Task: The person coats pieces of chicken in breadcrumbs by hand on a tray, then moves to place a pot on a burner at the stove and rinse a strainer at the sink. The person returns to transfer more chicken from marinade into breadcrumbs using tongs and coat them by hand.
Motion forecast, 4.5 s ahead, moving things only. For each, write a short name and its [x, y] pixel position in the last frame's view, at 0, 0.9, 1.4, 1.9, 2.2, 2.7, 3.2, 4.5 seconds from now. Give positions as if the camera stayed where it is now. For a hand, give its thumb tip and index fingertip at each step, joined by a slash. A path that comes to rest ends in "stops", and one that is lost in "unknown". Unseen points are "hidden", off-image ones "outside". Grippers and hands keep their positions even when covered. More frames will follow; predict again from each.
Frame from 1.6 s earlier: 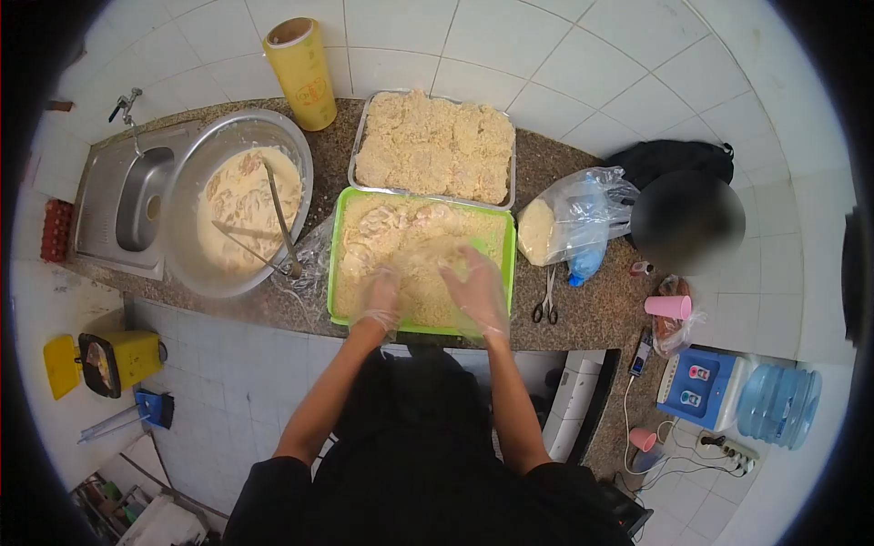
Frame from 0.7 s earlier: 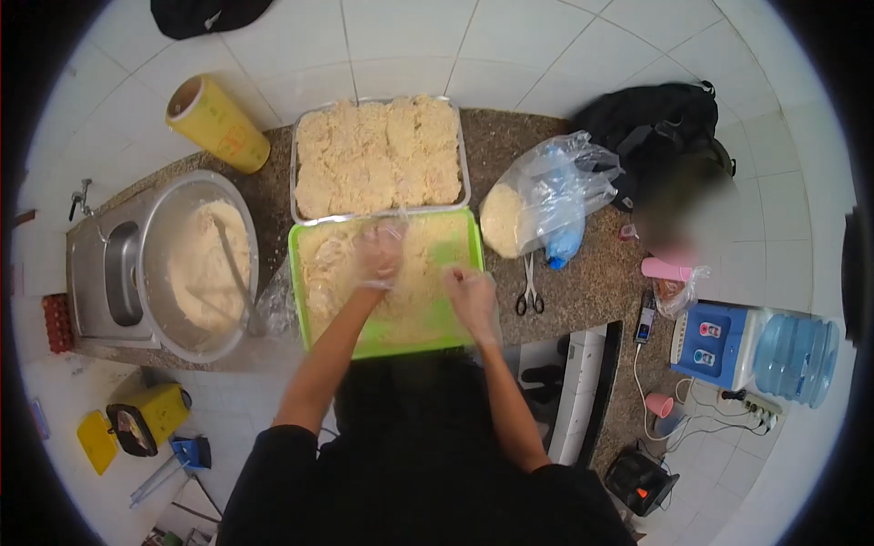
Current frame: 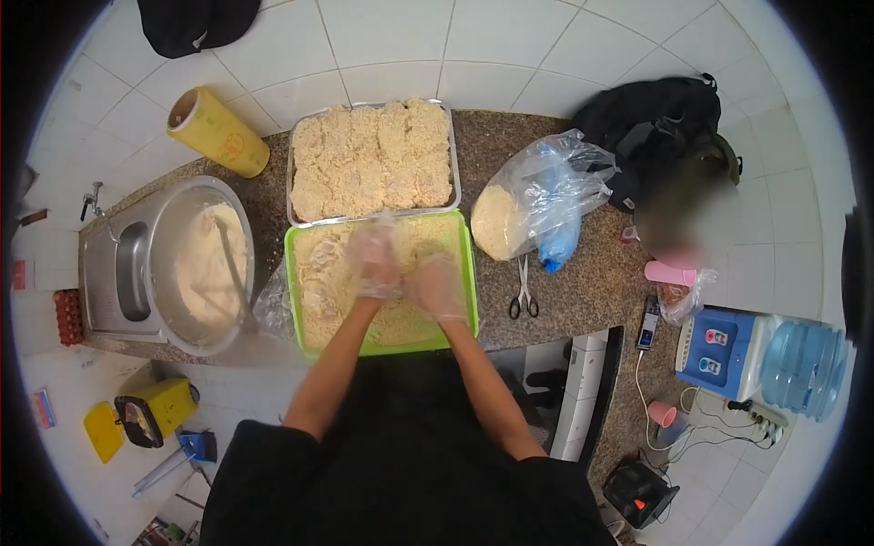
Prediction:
breaded chicken piece: [396, 266] [416, 253] [425, 174] [433, 176] stops
left hand: [386, 239]/[384, 234] [404, 280]/[402, 258] [399, 218]/[391, 208] [375, 318]/[358, 301] [399, 299]/[393, 280] [376, 303]/[366, 274] [356, 331]/[340, 316] [401, 243]/[403, 227]
right hand: [410, 268]/[424, 264] [401, 256]/[405, 237] [419, 158]/[424, 134] [420, 202]/[425, 178] [409, 273]/[405, 260] [376, 244]/[386, 242] [359, 274]/[372, 243] [417, 243]/[421, 231]

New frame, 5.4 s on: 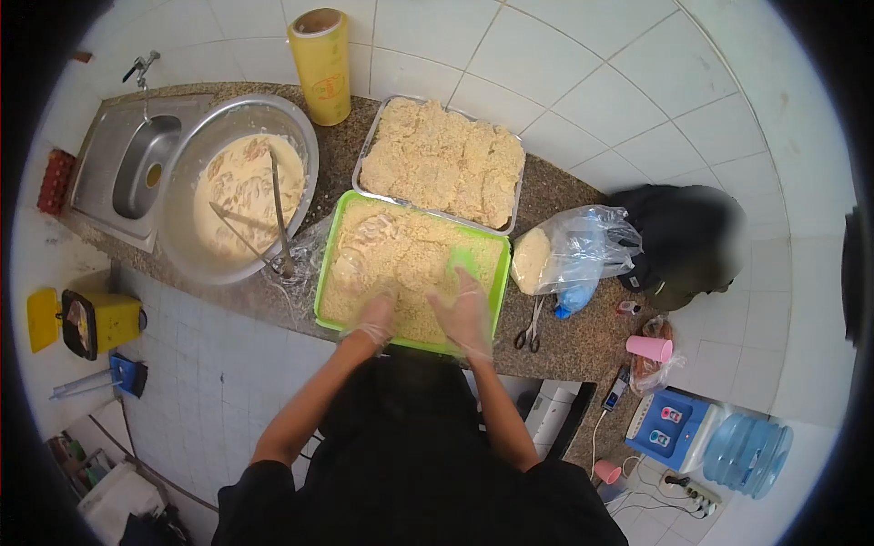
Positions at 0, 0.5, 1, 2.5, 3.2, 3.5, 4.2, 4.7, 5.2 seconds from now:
breaded chicken piece: [421, 266] [424, 267] [423, 254] [475, 190] [470, 195] stops
breaded chicken piece: [382, 228] [382, 228] [382, 228] [382, 228] [382, 228] [382, 228] [382, 228] [382, 228] [393, 244]
left hand: [401, 309]/[399, 292] [410, 273]/[412, 254] [437, 243]/[439, 231] [424, 243]/[416, 226] [426, 289]/[420, 256] [379, 285]/[371, 253] [397, 304]/[393, 278] [389, 310]/[384, 291] [409, 259]/[416, 239]
right hand: [434, 290]/[460, 268] [443, 265]/[450, 249] [470, 260]/[471, 259] [461, 185]/[488, 166] [437, 263]/[436, 250] [426, 242]/[416, 241] [417, 255]/[430, 263] [420, 275]/[439, 251] [434, 251]/[447, 232]

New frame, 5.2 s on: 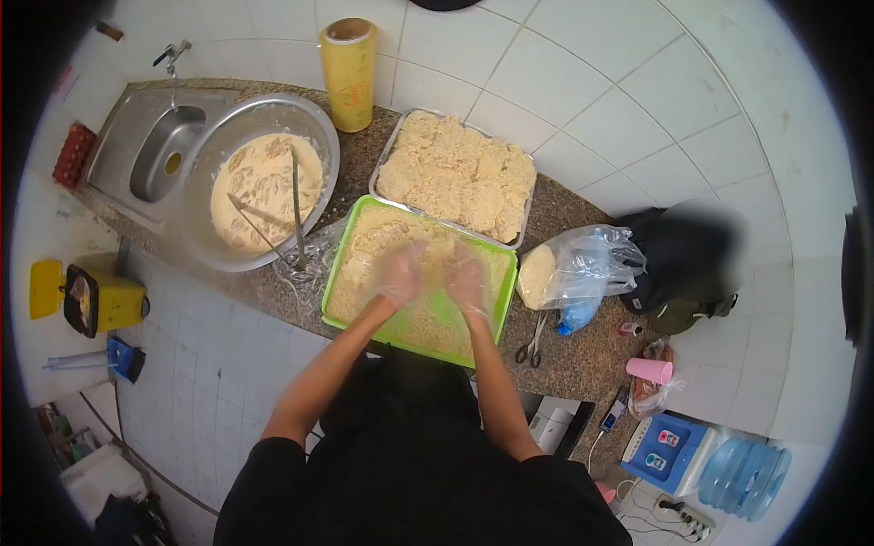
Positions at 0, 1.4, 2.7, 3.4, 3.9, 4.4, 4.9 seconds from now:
breaded chicken piece: [404, 250] [413, 250] [429, 266] [464, 183] [454, 197] stops
left hand: [419, 264]/[427, 245] [431, 308]/[435, 292] [399, 276]/[418, 253] [437, 221]/[427, 214] [485, 201]/[481, 166] [367, 274]/[371, 262] [422, 318]/[422, 291]
right hand: [443, 260]/[457, 241] [422, 301]/[437, 283] [442, 276]/[443, 262] [476, 163]/[480, 152] [458, 262]/[482, 249] [427, 238]/[418, 244] [418, 244]/[443, 248]

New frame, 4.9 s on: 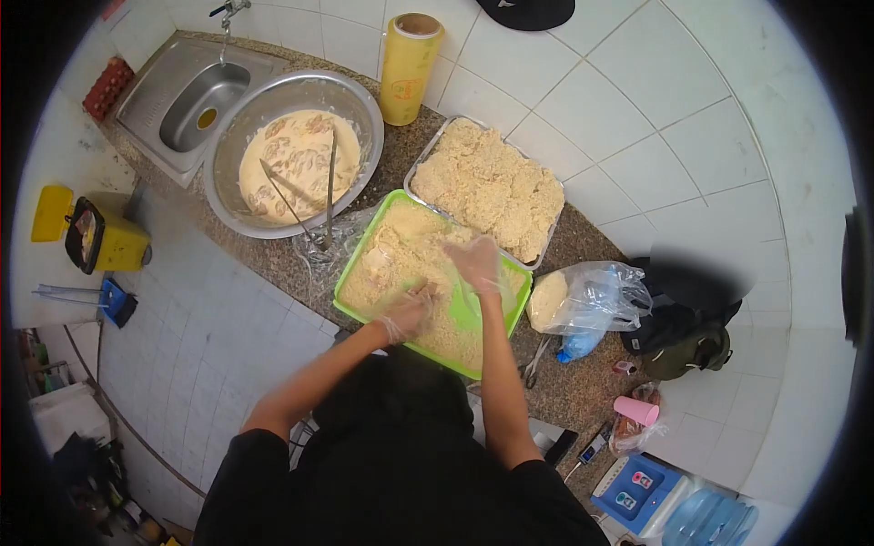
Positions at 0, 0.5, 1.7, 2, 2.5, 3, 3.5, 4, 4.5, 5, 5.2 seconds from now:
breaded chicken piece: [417, 247] [417, 247] [455, 276] [443, 292] [443, 292] [443, 292] [445, 296] [432, 301] [448, 285] [470, 191] [471, 194]
left hand: [433, 320]/[437, 294] [406, 316]/[404, 303] [422, 226]/[418, 219] [433, 232]/[429, 226] [439, 263]/[437, 258] [458, 252]/[457, 240] [470, 284]/[467, 279] [408, 248]/[408, 238] [433, 301]/[437, 272] [464, 202]/[464, 186] [447, 198]/[447, 177]
right hand: [445, 248]/[467, 256] [446, 307]/[467, 297] [455, 290]/[455, 269] [477, 261]/[484, 254] [469, 283]/[471, 272] [498, 299]/[499, 290] [500, 292]/[501, 287] [431, 281]/[444, 271] [461, 292]/[462, 276] [481, 171]/[492, 160] [501, 169]/[510, 160]

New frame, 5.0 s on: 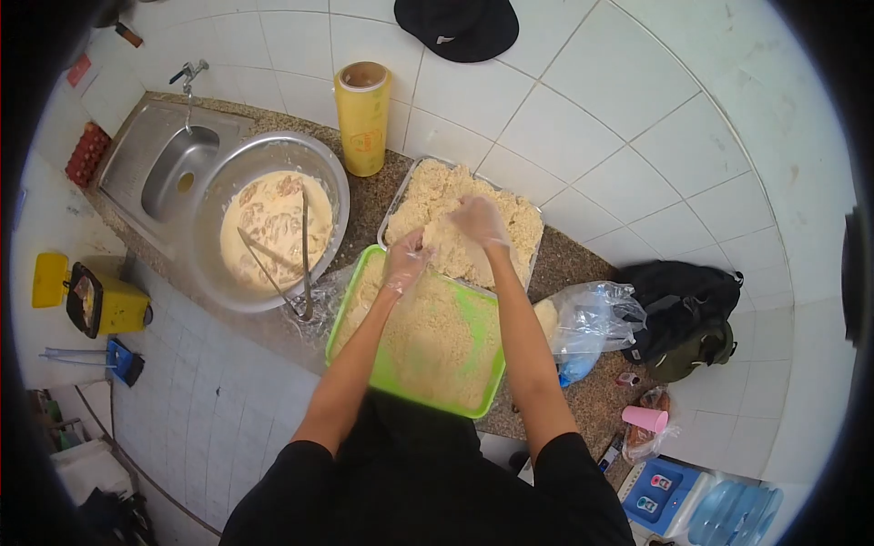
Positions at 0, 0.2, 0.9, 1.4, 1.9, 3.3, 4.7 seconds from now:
left hand: [437, 251]/[435, 234] [419, 250]/[417, 229] [447, 241]/[446, 222] [367, 332]/[366, 330] [356, 347]/[358, 349] [327, 372]/[327, 367] [325, 361]/[327, 360]
right hand: [451, 216]/[461, 201] [468, 212]/[478, 201] [434, 307]/[434, 299] [400, 375]/[404, 369] [450, 355]/[453, 350] [378, 370]/[372, 362] [370, 361]/[367, 356]

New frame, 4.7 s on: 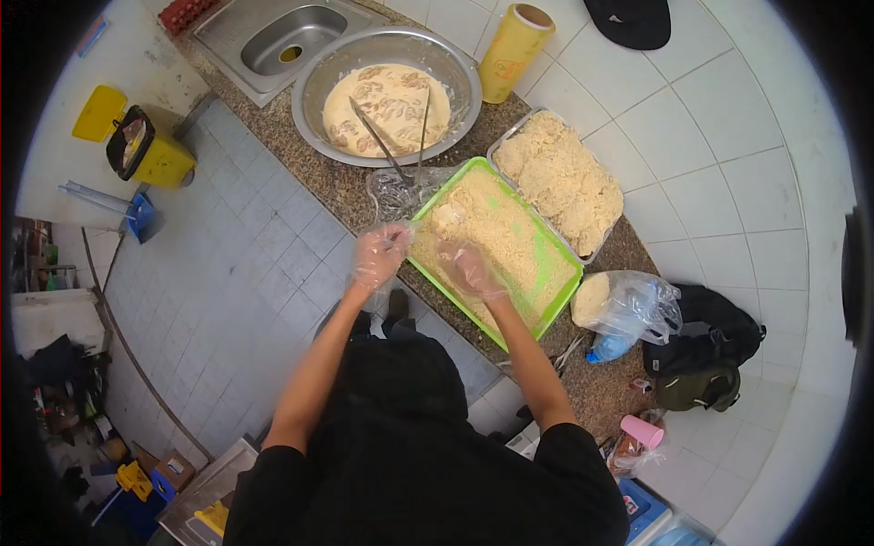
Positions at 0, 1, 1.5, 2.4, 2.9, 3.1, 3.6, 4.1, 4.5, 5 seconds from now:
clump of breadcrumbs: [455, 255] [458, 248] [154, 136] [92, 174] hidden hidden hidden hidden hidden hidden
left hand: [409, 234]/[409, 236] [217, 248]/[226, 249] [181, 316]/[185, 317] [138, 339]/[140, 340] [109, 376]/[114, 377] [107, 364]/[109, 364] [101, 312]/[107, 311] [121, 317]/[126, 311] [181, 289]/[189, 284] [364, 237]/[373, 228]
right hand: [441, 260]/[438, 254] [463, 230]/[455, 232] [152, 129]/[151, 135] [90, 170]/[91, 171] [92, 246]/[92, 252] [88, 257]/[88, 262] [108, 287]/[106, 290] [154, 373]/[164, 360] [216, 359]/[234, 345] [469, 312]/[483, 311]

